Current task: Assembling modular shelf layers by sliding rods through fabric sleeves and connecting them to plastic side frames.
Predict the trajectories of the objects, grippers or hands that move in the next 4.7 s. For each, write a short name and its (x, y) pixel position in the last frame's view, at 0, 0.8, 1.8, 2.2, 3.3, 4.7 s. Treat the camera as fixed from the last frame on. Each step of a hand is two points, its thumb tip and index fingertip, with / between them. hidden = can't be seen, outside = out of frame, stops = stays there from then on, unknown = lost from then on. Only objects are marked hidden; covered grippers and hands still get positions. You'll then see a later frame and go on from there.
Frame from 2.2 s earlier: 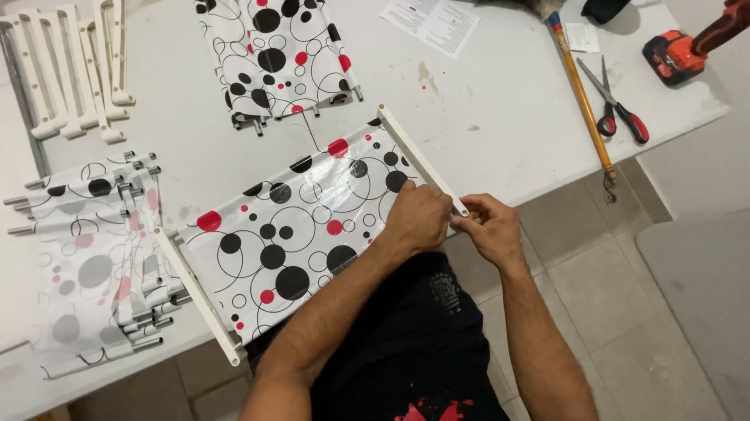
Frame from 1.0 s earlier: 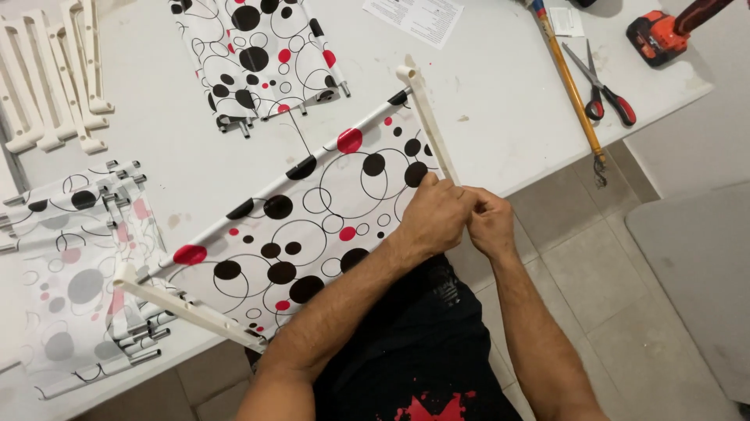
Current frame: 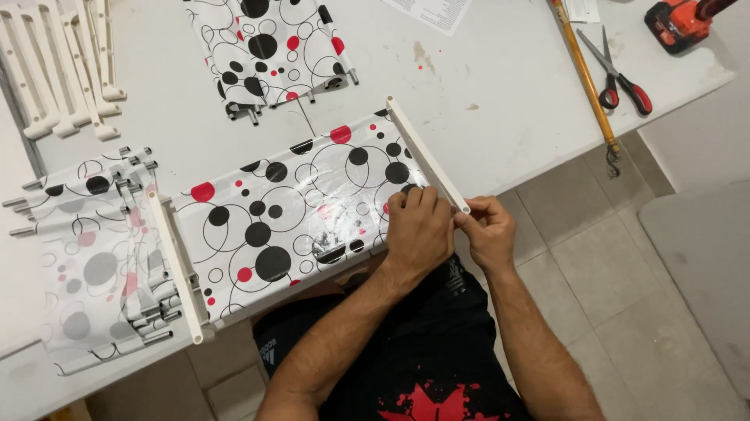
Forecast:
polka-dot fabric shelf with white side frames: (302, 216) (302, 208) (302, 211) (301, 211) (304, 205) (318, 216)
left hand: (452, 215)/(441, 215) (439, 202)/(435, 199) (441, 199)/(437, 200) (445, 199)/(439, 201) (419, 209)/(423, 203) (162, 302)/(183, 257)
right hand: (453, 213)/(463, 203) (445, 205)/(447, 181) (444, 204)/(447, 186) (446, 202)/(449, 185) (447, 198)/(452, 183) (482, 160)/(423, 136)

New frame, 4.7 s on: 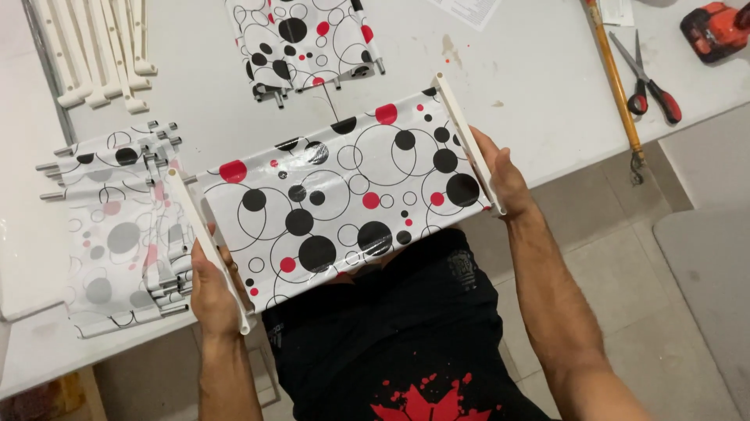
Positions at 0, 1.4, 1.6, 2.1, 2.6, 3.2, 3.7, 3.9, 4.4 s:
polka-dot fabric shelf with white side frames: (340, 196) (362, 216) (363, 211) (380, 201) (373, 158) (505, 59) (502, 90) stops
left hand: (185, 268)/(206, 228) (108, 248)/(159, 210) (99, 249)/(146, 191) (189, 233)/(255, 204) (174, 215)/(218, 196) (239, 215)/(251, 205) (248, 217)/(259, 209) (251, 216)/(258, 210) (214, 127)/(214, 123)
right hand: (512, 149)/(451, 124) (595, 126)/(513, 114) (579, 114)/(508, 83) (526, 138)/(450, 121) (492, 151)/(483, 148) (531, 149)/(533, 140) (522, 180)/(526, 165) (539, 181)/(534, 211) (396, 197)/(418, 211)

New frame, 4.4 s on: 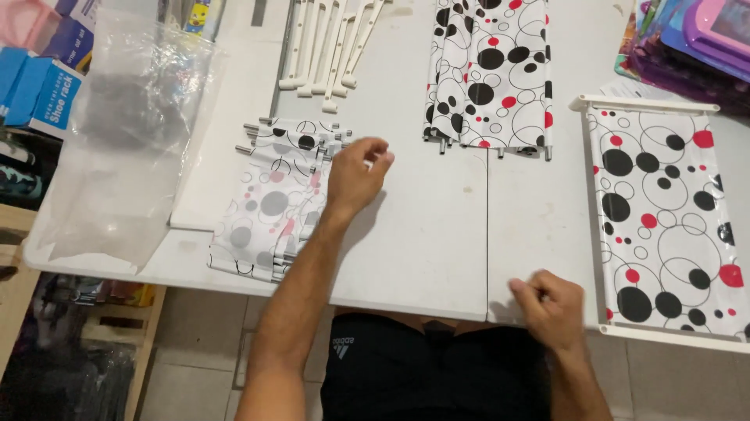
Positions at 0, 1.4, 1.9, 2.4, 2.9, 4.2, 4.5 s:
polka-dot fabric panel with metal rods: (480, 64) (522, 61) (508, 67) (547, 82) (449, 191) (411, 237) (418, 238)
white plastic side frame: (363, 37) (532, 169) (527, 167) (545, 171) (567, 186) outside (675, 364)
left hand: (388, 154)/(387, 149) (494, 117)/(484, 98) (466, 117)/(462, 115) (477, 90)/(488, 50) (304, 205)/(335, 165) (498, 189)/(495, 180) (509, 188)/(510, 188)
right hand: (515, 282)/(531, 306) (519, 163)/(503, 184) (522, 163)/(508, 187) (534, 170)/(527, 178) (567, 191)/(554, 165) (672, 382)/(660, 347) (630, 353)/(657, 311)

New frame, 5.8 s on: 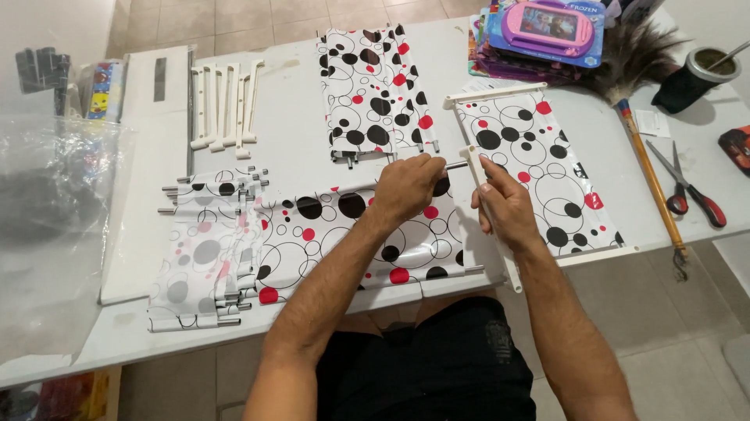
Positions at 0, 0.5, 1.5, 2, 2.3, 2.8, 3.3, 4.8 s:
polka-dot fabric panel with metal rods: (355, 236) (357, 236) (346, 233) (346, 231) (349, 234) (350, 224) (350, 233) (275, 162)
white plastic side frame: (493, 218) (495, 217) (495, 216) (499, 216) (490, 216) (467, 206) (475, 218) (420, 195)
left hand: (441, 170)/(440, 174) (443, 168)/(440, 175) (432, 166)/(439, 175) (436, 165)/(445, 174) (434, 166)/(442, 175) (422, 153)/(431, 145) (479, 246)/(471, 234) (417, 240)/(414, 242)
right hand: (487, 188)/(479, 156) (489, 185)/(481, 155) (485, 189)/(478, 153) (486, 185)/(481, 147) (479, 188)/(474, 150) (477, 266)/(481, 219) (484, 262)/(496, 220) (431, 229)/(430, 207)

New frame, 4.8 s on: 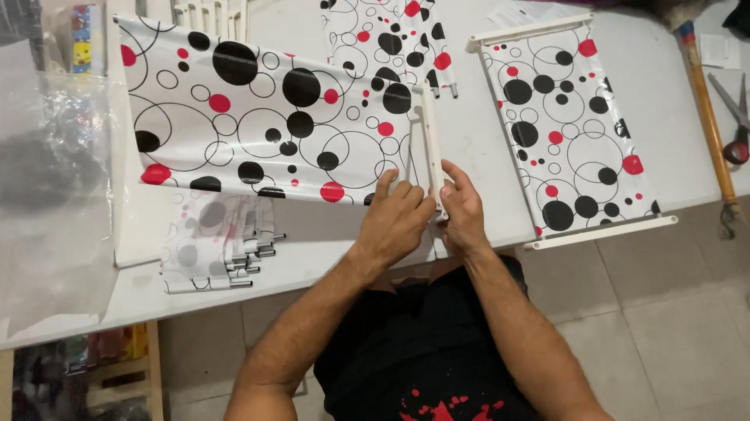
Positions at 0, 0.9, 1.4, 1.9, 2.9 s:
polka-dot fabric panel with metal rods: (270, 120) (240, 131) (240, 115) (353, 55) (404, 72)
white plastic side frame: (432, 152) (434, 146) (440, 141) (476, 135) (396, 183)
left hand: (428, 204)/(425, 205) (436, 205)/(428, 214) (442, 202)/(436, 208) (481, 217)/(478, 211) (337, 171)/(339, 171)
right hand: (443, 191)/(443, 166) (444, 194)/(454, 168) (445, 191)/(450, 170) (452, 177)/(452, 155) (456, 145)/(460, 153)

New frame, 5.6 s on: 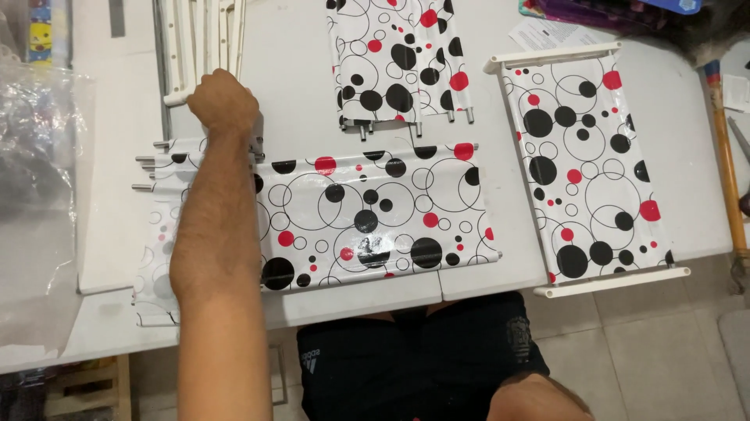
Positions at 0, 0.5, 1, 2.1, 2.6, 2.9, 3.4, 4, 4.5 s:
polka-dot fabric panel with metal rods: (369, 214) (369, 214) (369, 214) (369, 214) (376, 216) (384, 219) (385, 208) (375, 214) (329, 213)
white plastic side frame: hidden hidden (248, 230) (248, 230) (237, 237) (248, 247) (243, 233) (236, 240) (181, 222)
white plastic side frame: (240, 41) (241, 42) (340, 36) (613, 285) (505, 226) (480, 219) (494, 214) (507, 218) (529, 230)
left hand: (242, 96)/(228, 95) (246, 89)/(232, 99) (272, 69)/(282, 95) (453, 152)/(457, 136) (238, 204)/(224, 208) (269, 211)/(248, 228) (277, 215)/(252, 207) (257, 225)/(257, 194) (193, 198)/(187, 180)

